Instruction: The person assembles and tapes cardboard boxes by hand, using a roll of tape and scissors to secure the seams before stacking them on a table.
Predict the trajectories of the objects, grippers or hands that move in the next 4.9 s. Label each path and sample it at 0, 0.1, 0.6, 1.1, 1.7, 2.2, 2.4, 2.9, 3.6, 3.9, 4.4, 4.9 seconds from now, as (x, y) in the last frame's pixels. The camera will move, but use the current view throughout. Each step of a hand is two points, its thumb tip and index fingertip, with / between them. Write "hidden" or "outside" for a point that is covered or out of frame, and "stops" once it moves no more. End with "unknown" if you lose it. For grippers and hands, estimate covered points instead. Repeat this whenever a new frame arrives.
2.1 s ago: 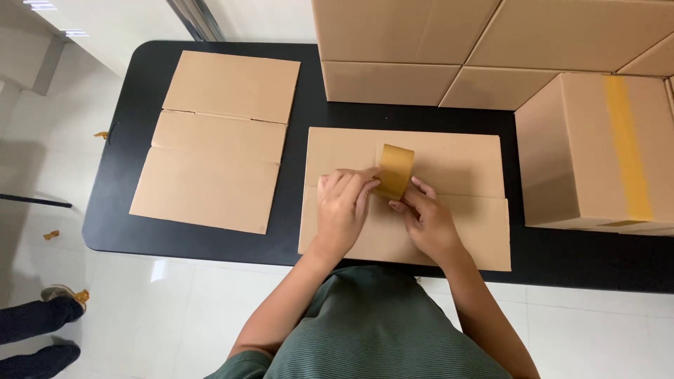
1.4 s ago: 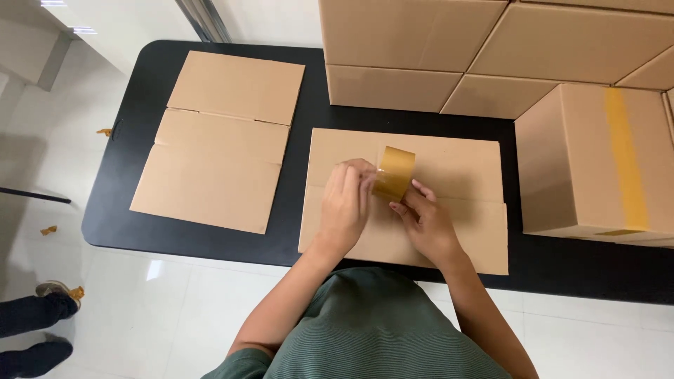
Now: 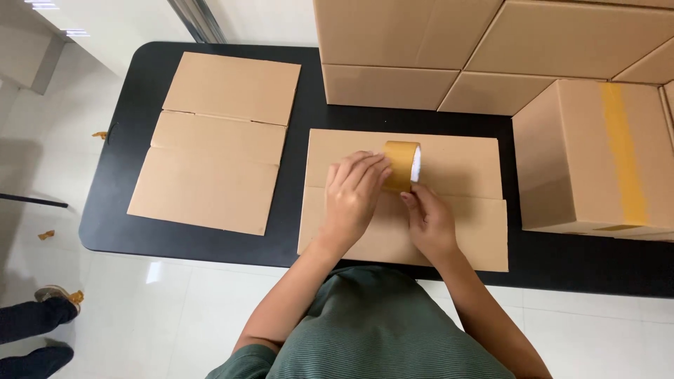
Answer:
roll of tan packing tape: (401, 166) (407, 165) (397, 184) (404, 196) (377, 184) (373, 189) (367, 191) (369, 195) (371, 196) (374, 196) (374, 197) (382, 194)
left hand: (390, 169)/(389, 162) (403, 181)/(391, 161) (380, 173)/(374, 175) (309, 151)/(308, 161) (278, 186)/(276, 190) (292, 193)/(291, 197) (271, 189)/(270, 194) (280, 194)/(277, 197) (305, 197)/(302, 200) (314, 204)/(303, 208) (289, 206)/(314, 198) (335, 245)/(337, 159)
right hand: (407, 196)/(403, 196) (420, 192)/(410, 182) (388, 209)/(404, 189) (402, 210)/(420, 186) (402, 188)/(390, 158) (393, 198)/(382, 167) (390, 202)/(380, 171) (384, 206)/(382, 176) (380, 203)/(386, 180) (385, 205)/(390, 179) (387, 204)/(391, 179) (397, 204)/(395, 174)

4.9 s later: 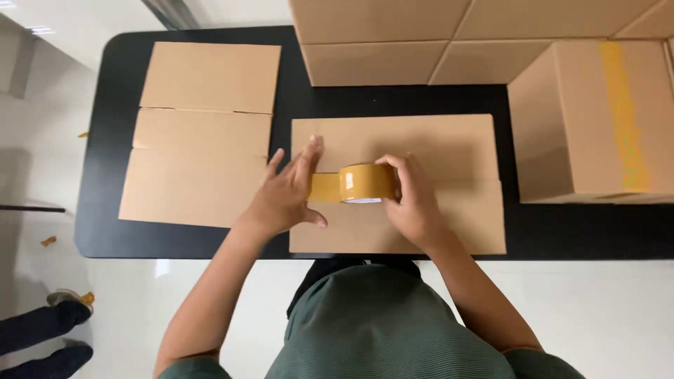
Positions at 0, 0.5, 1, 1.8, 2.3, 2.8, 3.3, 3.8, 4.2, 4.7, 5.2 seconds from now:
roll of tan packing tape: (368, 182) (548, 185) (523, 189) (508, 187) (501, 187) (504, 192) (498, 190) (545, 180) (572, 181) stops
blue-handled scissors: hidden (491, 225) (491, 225) (491, 225) (491, 225) (491, 225) (473, 217) (479, 227) (532, 233) (523, 214) (519, 216)
left hand: (324, 238)/(319, 149) (331, 237)/(325, 146) (345, 204)/(303, 165) (347, 177)/(301, 164) (521, 212)/(480, 163) (508, 220)/(501, 167) (506, 181)/(502, 165) (539, 176)/(531, 177) (570, 184)/(557, 182) (566, 182)/(552, 179) (564, 183)/(549, 181)
right hand: (385, 191)/(379, 161) (559, 180)/(554, 166) (525, 185)/(526, 177) (517, 190)/(520, 174) (503, 187)/(499, 183) (506, 189)/(504, 180) (475, 232)/(482, 225) (478, 239)/(481, 232) (543, 237)/(514, 241) (531, 219)/(515, 224) (520, 223)/(512, 230)

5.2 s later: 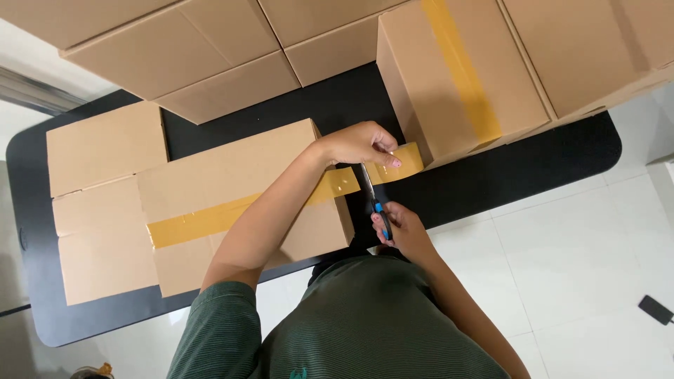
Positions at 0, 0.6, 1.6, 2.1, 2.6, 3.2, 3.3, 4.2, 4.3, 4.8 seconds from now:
cardboard box: (244, 206) (244, 206) (244, 206) (244, 206) (244, 206) (244, 206) (239, 204) (208, 205) (233, 211) (254, 209)
roll of tan packing tape: (401, 162) (433, 184) (375, 198) stops
blue-handled scissors: (377, 205) (410, 219) (409, 201) stops
left hand: (398, 165)/(390, 165) (440, 179)/(436, 186) (408, 258)/(398, 233) (286, 210)/(246, 187) (271, 213)/(229, 193) (274, 219)/(230, 197) (273, 219)/(228, 196) (34, 258)/(68, 207) (64, 233)/(87, 202) (176, 204)/(138, 190)
right hand: (372, 215)/(372, 221) (406, 226)/(429, 222) (376, 169)/(359, 176) (340, 173)/(340, 178) (335, 181)/(349, 182) (345, 197)/(339, 163) (331, 189)/(316, 165) (281, 147)/(266, 128) (286, 151)/(277, 135) (290, 176)/(304, 138)

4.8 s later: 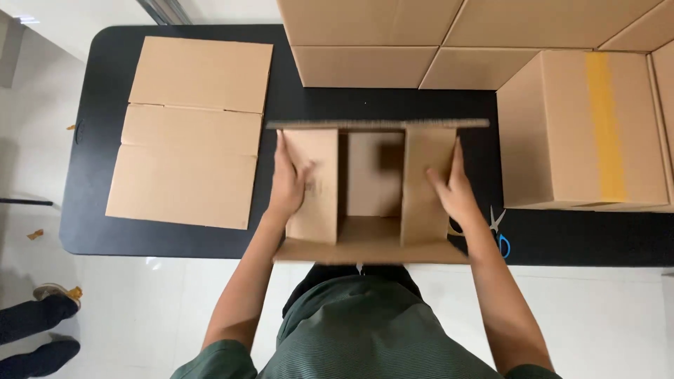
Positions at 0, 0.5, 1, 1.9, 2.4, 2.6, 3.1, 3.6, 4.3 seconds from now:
cardboard box: (371, 189) (372, 176) (373, 171) (372, 179) stops
roll of tan packing tape: (455, 224) (455, 224) (455, 224) (455, 224) (455, 224) (455, 224) (464, 222) (469, 205) (364, 172)
left hand: (310, 157)/(277, 130) (280, 206)/(312, 201) (302, 192)/(285, 208) (374, 210)/(359, 174) (362, 193)/(346, 158) (339, 176)/(323, 147) (341, 175)/(331, 149) (349, 189)/(372, 173) (337, 174)/(348, 162)
right hand: (428, 170)/(457, 139) (424, 195)/(438, 163) (483, 179)/(431, 165) (401, 144)/(395, 130) (380, 197)/(392, 168) (426, 192)/(446, 169) (489, 224)/(483, 207) (485, 218)/(487, 212) (376, 166)/(370, 166)

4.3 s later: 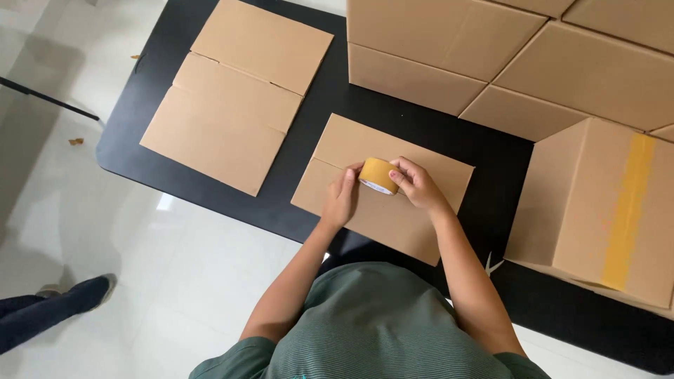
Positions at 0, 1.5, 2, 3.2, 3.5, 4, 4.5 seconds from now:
roll of tan packing tape: (380, 176) (368, 171) (368, 171) (371, 174) (426, 192) (480, 221) (469, 225)
left hand: (351, 168)/(366, 161) (278, 143)/(279, 150) (307, 159)/(306, 162) (329, 199)/(344, 131) (330, 199)/(347, 127) (330, 198)/(354, 131) (326, 202)/(351, 132)
right hand: (391, 172)/(386, 171) (377, 168)/(378, 161) (382, 169)/(378, 164) (381, 177)/(379, 165) (434, 199)/(436, 181) (493, 225)/(494, 212) (478, 230)/(483, 218)

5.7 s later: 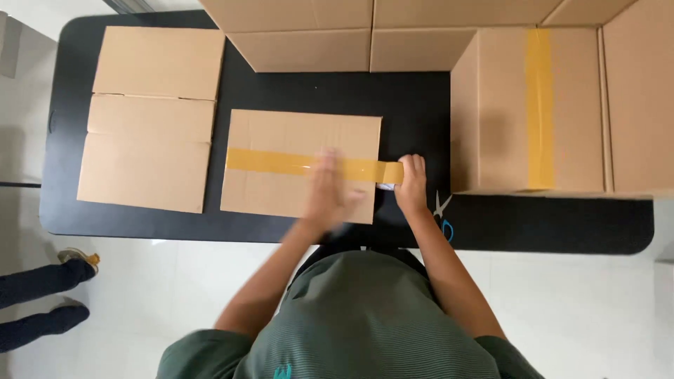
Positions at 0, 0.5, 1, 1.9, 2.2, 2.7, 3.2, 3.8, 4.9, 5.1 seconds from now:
roll of tan packing tape: (392, 175) (399, 175) (403, 180) (429, 179) (426, 177) (428, 178) (454, 184) (417, 206) stops
blue-handled scissors: (441, 217) (441, 217) (439, 216) (408, 231) (401, 201) (396, 203) (401, 211) (442, 211) stops
left hand: (363, 198)/(338, 154) (396, 205)/(387, 158) (408, 185)/(417, 160) (431, 172)/(448, 175) (429, 173)/(446, 176) (428, 173)/(446, 176) (451, 187)/(470, 189) (423, 227)/(427, 226) (336, 202)/(320, 173) (334, 204)/(319, 173)
right hand: (399, 175)/(401, 167) (404, 182)/(403, 168) (435, 220)/(450, 220) (402, 237)/(397, 241) (396, 206)/(389, 213) (389, 212)/(387, 220) (396, 214)/(393, 225) (435, 226)/(445, 214) (376, 166)/(382, 171) (384, 161)/(397, 166)

